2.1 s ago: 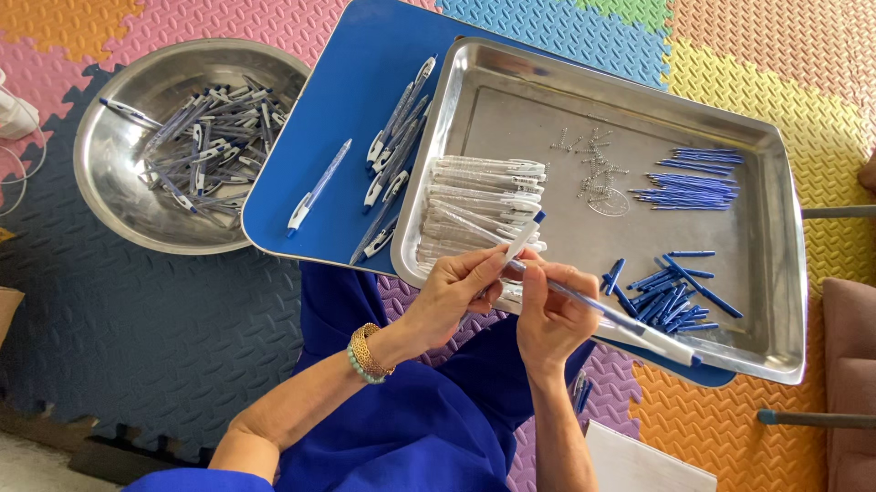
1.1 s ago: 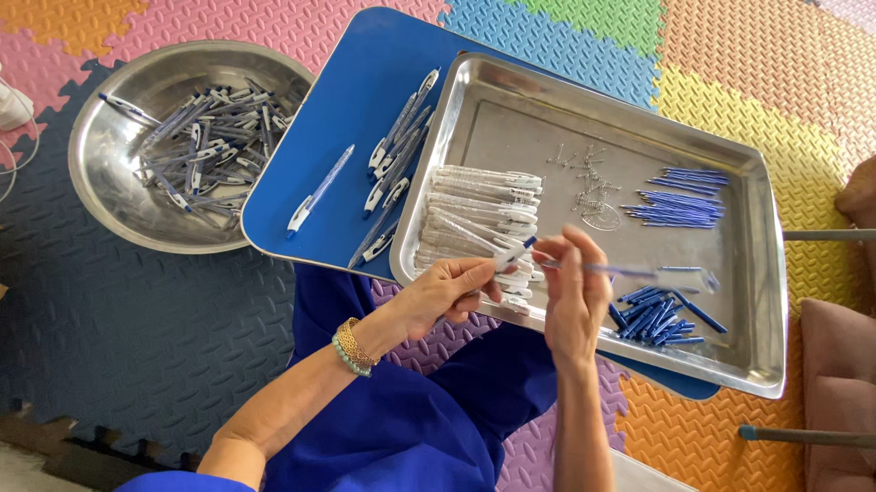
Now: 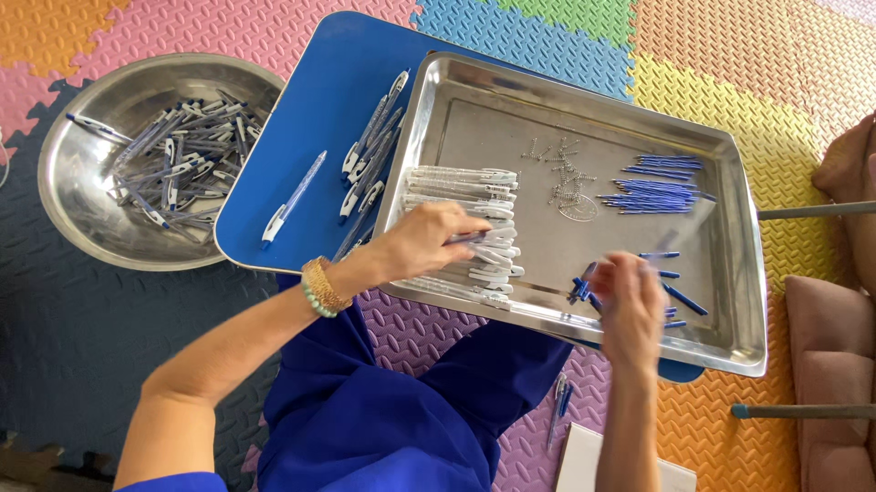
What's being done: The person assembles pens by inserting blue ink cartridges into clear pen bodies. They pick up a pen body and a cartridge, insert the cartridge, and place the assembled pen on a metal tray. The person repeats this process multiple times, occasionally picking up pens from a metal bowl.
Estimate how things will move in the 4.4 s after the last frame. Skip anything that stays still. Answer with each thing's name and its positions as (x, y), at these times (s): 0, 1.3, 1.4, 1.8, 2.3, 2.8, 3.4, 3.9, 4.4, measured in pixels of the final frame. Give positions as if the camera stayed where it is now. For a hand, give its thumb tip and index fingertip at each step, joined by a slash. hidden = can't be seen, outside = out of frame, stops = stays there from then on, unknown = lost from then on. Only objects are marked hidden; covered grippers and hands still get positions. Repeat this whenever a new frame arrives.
blue pen with white clip: (667, 243) (664, 207) (670, 205) (702, 205) (736, 275) (691, 292) (540, 277) (533, 303) (584, 292)
clear pen body with white clip: (458, 239) (547, 208) (554, 215) (532, 191) hidden hidden hidden hidden hidden
clear pen body with white clip: (294, 200) (294, 200) (294, 200) (294, 200) (294, 200) (289, 202) (465, 294) (460, 281) (461, 280)
thin blue ink cartridge: hidden (600, 228) (607, 230) (652, 228) (643, 232) stops
left hand: (470, 255)/(490, 229) (558, 229)/(561, 212) (563, 224)/(566, 218) (552, 205)/(554, 195) (444, 158)/(448, 142) (296, 180)/(305, 179) (469, 301)/(489, 304) (481, 288)/(491, 247) (482, 285)/(495, 248)
right hand: (630, 259)/(611, 254) (643, 232)/(635, 236) (648, 231)/(641, 235) (695, 220)/(697, 226) (698, 238)/(675, 242) (647, 259)/(627, 263) (517, 240)/(473, 223) (488, 269)/(501, 232) (514, 276)/(528, 270)

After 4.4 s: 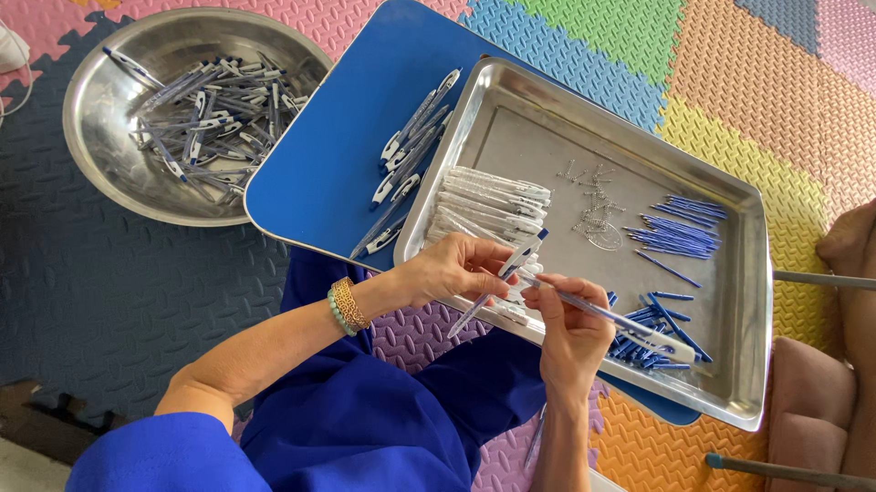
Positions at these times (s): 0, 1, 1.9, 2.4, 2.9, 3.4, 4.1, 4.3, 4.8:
blue pen with white clip: (612, 317) (600, 313) (609, 250) (716, 303) (689, 294) (733, 274) (777, 274) (790, 279) (754, 269)
clear pen body with white clip: (497, 284) (493, 287) (494, 309) (485, 338) (509, 305) (539, 250) (583, 208) (578, 204) (490, 205)
thin blue ink cartridge: hidden hidden hidden (580, 306) (603, 280) (666, 267) (707, 282) (723, 272) (673, 270)
dark blue pen plunger: (541, 235) (540, 242) (554, 276) (663, 304) hidden hidden hidden hidden hidden
left hand: (508, 292)/(525, 258) (515, 296)/(525, 265) (511, 313)/(538, 280) (503, 346)/(544, 307) (528, 312)/(567, 280) (555, 265)/(585, 241) (608, 217)/(592, 217) (586, 203)/(583, 213) (510, 225)/(522, 214)
right hand: (543, 289)/(557, 286) (529, 275)/(545, 283) (569, 263)/(546, 273) (706, 299)/(688, 298) (662, 305)/(645, 298) (709, 269)/(700, 272) (745, 277)/(738, 287) (764, 278)/(755, 282) (735, 274)/(727, 275)

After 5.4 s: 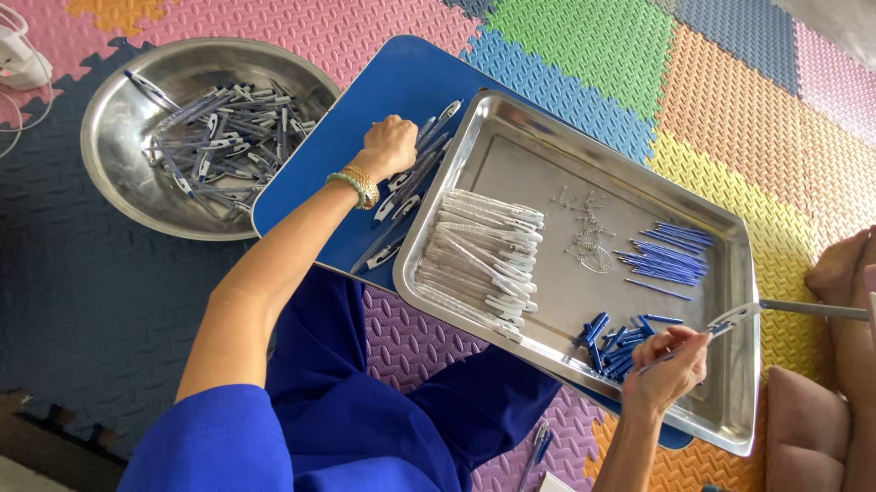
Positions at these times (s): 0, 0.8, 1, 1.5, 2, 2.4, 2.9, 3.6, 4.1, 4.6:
blue pen with white clip: (701, 336) (537, 316) (548, 300) (603, 309) (614, 358) (609, 369) (524, 393) (625, 292) (728, 347) (633, 297)
clear pen body with white clip: (424, 134) (409, 191) (456, 257) (490, 307) (495, 315) (500, 324) (496, 314) (494, 323) (482, 328) (502, 310)
thin blue ink cartridge: hidden hidden hidden hidden hidden hidden hidden hidden (564, 311) (581, 301)
dark blue pen plunger: hidden hidden hidden hidden (542, 267) (551, 283) (541, 272) (569, 303) (671, 346) hidden
left hand: (410, 151)/(404, 151) (425, 192)/(421, 190) (476, 262)/(462, 250) (496, 316)/(514, 280) (507, 321)/(531, 300) (510, 331)/(538, 311) (508, 322)/(515, 289) (510, 334)/(534, 307) (500, 338)/(522, 315) (526, 320)/(546, 298)
right hand: (704, 333)/(670, 334) (536, 301)/(525, 289) (537, 293)/(531, 278) (568, 302)/(558, 300) (557, 330)/(563, 322) (549, 328)/(558, 328) (500, 320)/(509, 331) (598, 292)/(579, 295) (704, 339)/(693, 341) (602, 303)/(590, 290)

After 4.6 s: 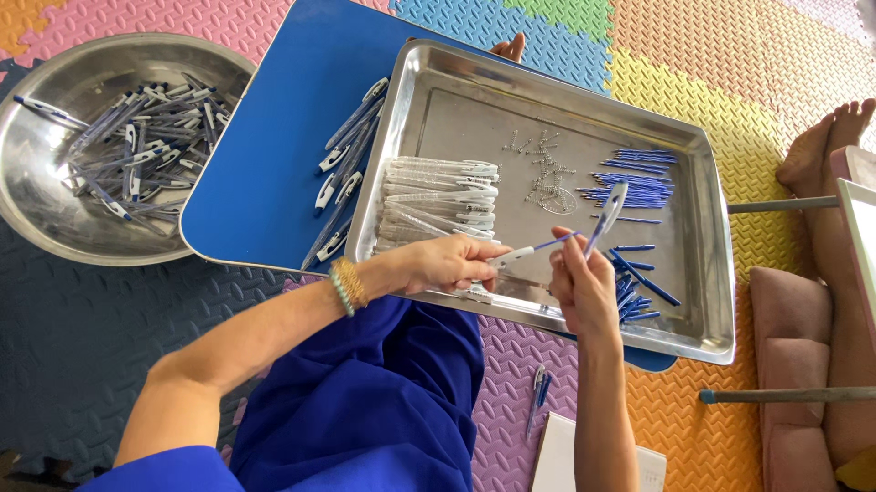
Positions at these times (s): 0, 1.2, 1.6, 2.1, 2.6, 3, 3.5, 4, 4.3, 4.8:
blue pen with white clip: (600, 230) (698, 205) (702, 217) (662, 236) (530, 129) (537, 145) (574, 218) (536, 233) (537, 238) (504, 298)
clear pen body with white clip: (472, 269) (555, 202) (528, 186) (430, 158) hidden hidden hidden hidden hidden hidden
clear pen body with white clip: (356, 113) (356, 113) (356, 113) (356, 113) (354, 108) (353, 121) (348, 192) (422, 244) (425, 243) (442, 249)
thin blue ink cartridge: (550, 243) (624, 212) (627, 226) (627, 226) (627, 226) (627, 226) hidden hidden hidden hidden
left hand: (497, 274)/(515, 248) (561, 207)/(563, 212) (547, 196)/(550, 190) (459, 158)/(475, 152) (369, 105)/(376, 96) (362, 122)/(358, 119) (379, 172)/(387, 147) (437, 251)/(459, 204) (443, 246)/(460, 206) (458, 249)/(470, 213)
right hand: (570, 241)/(557, 231) (674, 208)/(658, 213) (680, 225)/(676, 230) (639, 245)/(640, 241) (517, 154)/(512, 151) (530, 169)/(526, 165) (577, 210)/(542, 219) (477, 220)/(493, 218) (474, 220)/(493, 218) (468, 242)/(475, 251)

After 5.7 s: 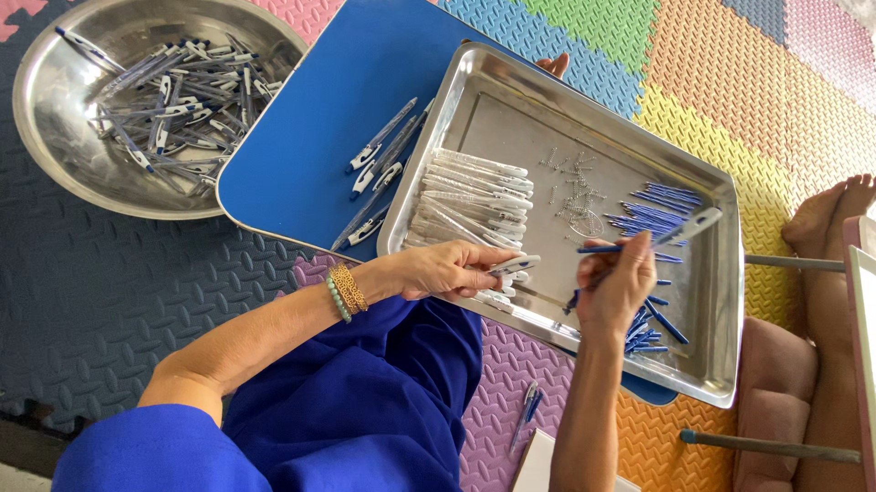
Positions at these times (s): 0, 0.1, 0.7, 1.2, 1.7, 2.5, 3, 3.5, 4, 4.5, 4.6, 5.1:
blue pen with white clip: (660, 241) (678, 257) (629, 279) (653, 275) (687, 263) (670, 264) (639, 233) (639, 253) (548, 258) (576, 262) (578, 265) (592, 309)
clear pen body with white clip: (479, 273) (479, 276) (533, 248) (578, 186) (551, 180) (485, 162) (485, 154) stops
clear pen body with white clip: (382, 134) (382, 134) (382, 134) (382, 134) (382, 134) (382, 134) (382, 134) (389, 134) (447, 217) (482, 295) (482, 295) (477, 285)
thin blue ink cartridge: hidden hidden hidden (601, 252) (618, 252) (644, 260) hidden hidden hidden hidden hidden hidden
dark blue pen plunger: (606, 249) (626, 262) hidden hidden hidden hidden hidden hidden hidden hidden hidden hidden
left hand: (494, 285)/(519, 257) (493, 287)/(518, 258) (544, 247)/(545, 253) (581, 196)/(573, 206) (549, 186)/(545, 191) (493, 165)/(505, 169) (478, 147)/(489, 149) (391, 133)/(390, 131) (462, 219)/(465, 210) (498, 299)/(514, 258) (492, 299)/(510, 260) (488, 285)/(507, 256)
right hand: (653, 241)/(626, 244) (668, 251)/(642, 255) (598, 269)/(570, 260) (616, 266)/(604, 257) (652, 264)/(645, 263) (679, 279)/(665, 266) (642, 254)/(644, 228) (616, 246)/(612, 228) (524, 248)/(491, 224) (535, 249)/(530, 236) (537, 251)/(533, 234) (533, 273)/(524, 278)

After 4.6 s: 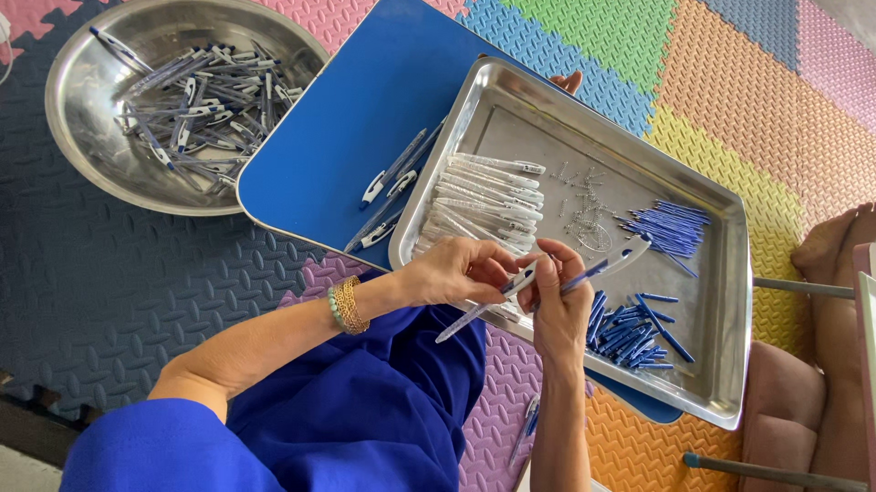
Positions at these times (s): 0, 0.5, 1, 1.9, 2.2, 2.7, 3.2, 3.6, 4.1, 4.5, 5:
blue pen with white clip: (589, 273) (602, 318) (589, 312) (554, 371) (615, 281) (630, 258) (649, 301) (645, 288) (653, 273) (676, 287) (660, 276)
clear pen body with white clip: (493, 298) (489, 288) (487, 289) (484, 296) (485, 311) (479, 349) (460, 343) (536, 275) (572, 215) (472, 216) (462, 221)
thin blue ink cartridge: hidden hidden hidden hidden hidden hidden hidden hidden (600, 266) (604, 274) (580, 274)
dark blue pen plunger: hidden (531, 234) (528, 237) (528, 246) (544, 272) (561, 291) hidden hidden hidden hidden hidden
left hand: (501, 304)/(521, 266) (498, 290)/(518, 262) (497, 290)/(517, 264) (503, 296)/(514, 271) (500, 315)/(522, 294) (493, 354)/(532, 302) (482, 343)/(520, 300) (547, 269)/(561, 280) (575, 221)/(572, 230) (483, 222)/(496, 220) (545, 269)/(551, 263)
right hand: (548, 258)/(545, 241) (544, 280)/(535, 284) (514, 273)/(522, 273) (501, 286)/(506, 294) (550, 272)/(531, 258) (600, 261)/(574, 277) (630, 319)/(625, 332) (612, 283)/(582, 268) (618, 276)/(605, 269) (639, 287)/(628, 283) (624, 285)/(613, 282)

